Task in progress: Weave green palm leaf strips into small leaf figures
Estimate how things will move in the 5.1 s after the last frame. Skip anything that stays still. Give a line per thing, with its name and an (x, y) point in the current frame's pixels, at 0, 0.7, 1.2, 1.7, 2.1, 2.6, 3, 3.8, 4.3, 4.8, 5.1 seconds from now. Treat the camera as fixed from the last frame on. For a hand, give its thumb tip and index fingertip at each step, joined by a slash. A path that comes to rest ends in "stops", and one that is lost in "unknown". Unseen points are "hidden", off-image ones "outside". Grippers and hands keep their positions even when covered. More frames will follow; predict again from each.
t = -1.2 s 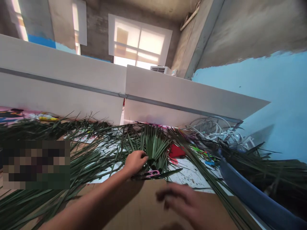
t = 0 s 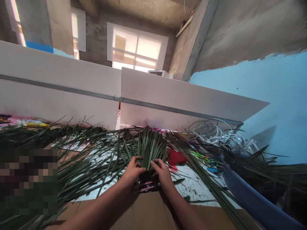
bundle of green palm leaf strips: (150, 155) (151, 158) (151, 160) (154, 164) (152, 165) (152, 165) (151, 163) (151, 164) (151, 165) (150, 166) (150, 167)
left hand: (146, 169)/(143, 160) (150, 165)/(145, 162) (149, 173)/(147, 163) (151, 182)/(151, 168) (149, 176)/(148, 170) (151, 170)/(149, 166) (151, 166)/(150, 162) (153, 171)/(151, 164) (153, 167)/(149, 164) (153, 169)/(147, 162) (152, 168)/(148, 161)
right hand: (152, 162)/(151, 165) (154, 166)/(156, 164) (154, 165)/(156, 158) (152, 165)/(156, 161) (153, 168)/(154, 167) (154, 166)/(155, 168) (153, 164)/(155, 167) (153, 163)/(151, 161) (152, 161)/(153, 163) (151, 164)/(153, 165) (152, 166)/(152, 163)

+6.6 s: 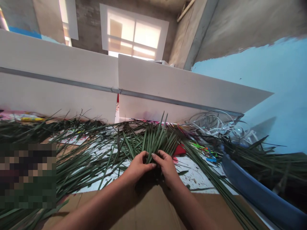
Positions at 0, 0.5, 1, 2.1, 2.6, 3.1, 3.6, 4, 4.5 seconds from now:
green palm leaf strip: (154, 144) (144, 141) (129, 138) (135, 134) (155, 145) (158, 147) (162, 152) (143, 147) hidden
green palm leaf strip: hidden (163, 146) (168, 153) (171, 172) (171, 172) (171, 172) (171, 172) (171, 172) (174, 171)
left hand: (158, 165)/(152, 159) (148, 153)/(145, 153) (134, 141)/(133, 142) (142, 141)/(140, 140) (156, 156)/(154, 159) (156, 158)/(152, 160) (157, 169)/(154, 167) (143, 152)/(141, 153) (138, 148)/(139, 142)
right hand: (152, 153)/(155, 157) (155, 152)/(154, 153) (164, 147)/(165, 149) (162, 150)/(166, 145) (152, 154)/(153, 154) (153, 154)/(155, 155) (160, 149)/(162, 149) (173, 141)/(172, 145) (169, 157)/(174, 157)

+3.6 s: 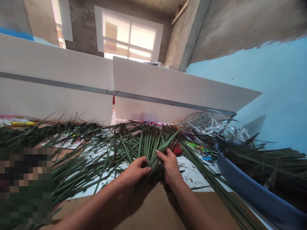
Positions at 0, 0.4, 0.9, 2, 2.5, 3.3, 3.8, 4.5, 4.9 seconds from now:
green palm leaf strip: (158, 153) (140, 148) hidden (140, 142) (146, 144) (156, 148) (148, 143) (144, 145) (139, 144)
green palm leaf strip: (165, 173) (165, 173) (170, 172) hidden hidden (162, 146) (161, 150) (157, 151) (143, 152)
left hand: (154, 170)/(150, 168) (139, 153)/(138, 155) (134, 150)/(136, 144) (137, 149)/(137, 151) (137, 163)/(136, 164) (148, 162)/(149, 164) (145, 155)/(144, 159) (145, 154)/(143, 155) (143, 152)/(140, 154)
right hand: (156, 150)/(159, 150) (169, 142)/(168, 146) (166, 157)/(170, 157) (151, 157)/(149, 154) (148, 166)/(145, 167) (153, 152)/(156, 157) (150, 157)/(152, 159) (150, 155)/(152, 162) (146, 161)/(148, 166)

